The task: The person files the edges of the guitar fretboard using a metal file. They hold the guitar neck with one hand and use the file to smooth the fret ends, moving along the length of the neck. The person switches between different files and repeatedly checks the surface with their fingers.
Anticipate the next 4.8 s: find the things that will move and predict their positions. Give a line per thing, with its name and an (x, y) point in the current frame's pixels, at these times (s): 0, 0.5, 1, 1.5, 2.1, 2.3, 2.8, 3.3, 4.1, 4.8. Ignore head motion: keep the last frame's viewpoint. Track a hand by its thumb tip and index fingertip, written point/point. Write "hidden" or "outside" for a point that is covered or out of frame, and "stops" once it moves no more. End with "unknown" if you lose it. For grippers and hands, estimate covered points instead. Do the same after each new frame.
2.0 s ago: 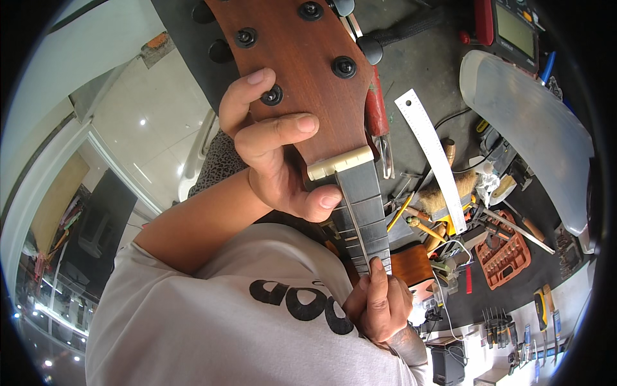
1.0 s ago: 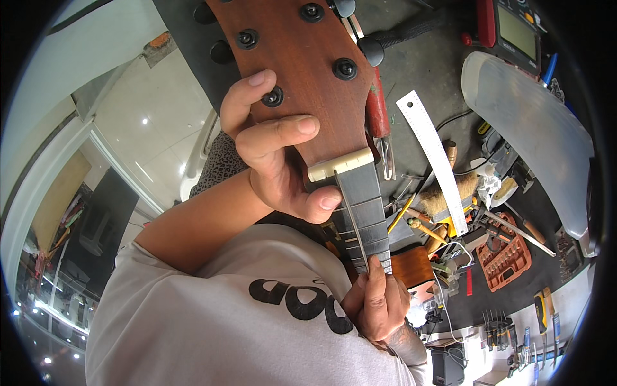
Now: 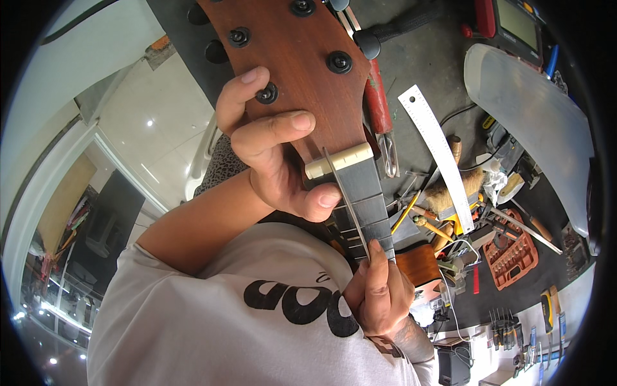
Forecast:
dark flat metal file: (348, 203) (337, 184) (340, 193) (329, 170) (340, 175) (333, 152) (346, 169) (352, 182) (337, 164) (345, 185)
left hand: (337, 196)/(307, 119) (332, 202)/(297, 118) (328, 198)/(293, 110) (331, 192)/(292, 108) (334, 179)/(292, 97) (337, 185)/(296, 102) (343, 180)/(301, 99) (341, 182)/(302, 101) (336, 177)/(293, 93) (339, 183)/(300, 95)
right hand: (368, 261)/(378, 235) (363, 257)/(369, 224) (368, 260)/(374, 232) (358, 250)/(363, 219) (366, 254)/(374, 224) (362, 244)/(366, 208) (370, 253)/(377, 223) (372, 256)/(378, 225) (365, 247)/(370, 213) (366, 255)/(373, 229)

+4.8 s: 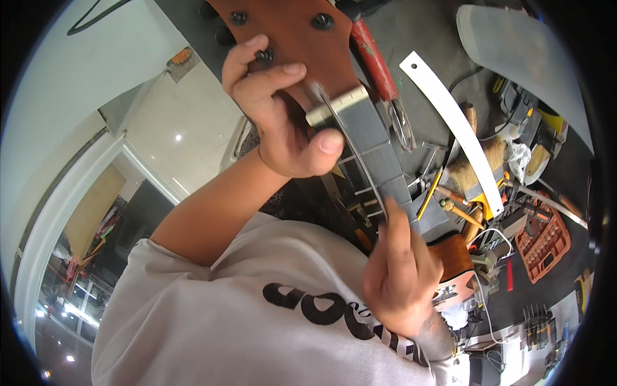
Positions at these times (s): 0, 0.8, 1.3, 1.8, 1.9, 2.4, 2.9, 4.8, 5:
dark flat metal file: (356, 152) (331, 119) (334, 128) (350, 143) (357, 152) (457, 237) (483, 281) hidden hidden
left hand: (344, 144)/(295, 64) (342, 141)/(287, 63) (334, 140)/(281, 64) (340, 138)/(287, 60) (341, 143)/(288, 63) (345, 141)/(290, 62) (307, 186)/(291, 86) (285, 154)/(269, 35) (274, 146)/(285, 44)
right hand: (387, 231)/(388, 192) (387, 224)/(382, 177) (382, 225)/(376, 175) (387, 228)/(385, 186) (389, 234)/(389, 192) (423, 265)/(439, 246) (441, 285)/(454, 266) unknown

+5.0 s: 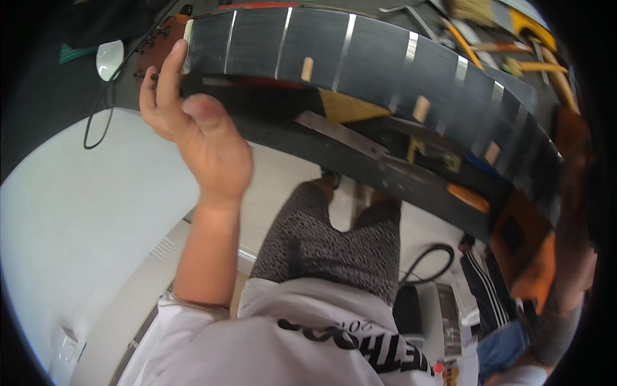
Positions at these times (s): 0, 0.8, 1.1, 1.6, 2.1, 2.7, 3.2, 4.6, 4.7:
thin flat steel blade: (340, 134) (340, 134) (379, 132) (295, 82) (261, 9) (251, 16) (260, 26) (313, 39) (314, 38)
left hand: (198, 114)/(168, 59) (345, 126)/(353, 104) (356, 132)/(364, 108) (297, 117)/(294, 82) (279, 40)/(279, 30) (290, 37)/(289, 29) (284, 33)/(286, 26) (306, 21)/(298, 14) (303, 23)/(297, 15)
right hand: (582, 203)/(575, 136) (407, 152)/(411, 130) (414, 145)/(413, 130) (422, 144)/(420, 120) (423, 70)/(406, 43) (427, 70)/(409, 43) (428, 66)/(409, 42) (420, 54)/(411, 37) (419, 55)/(410, 38)

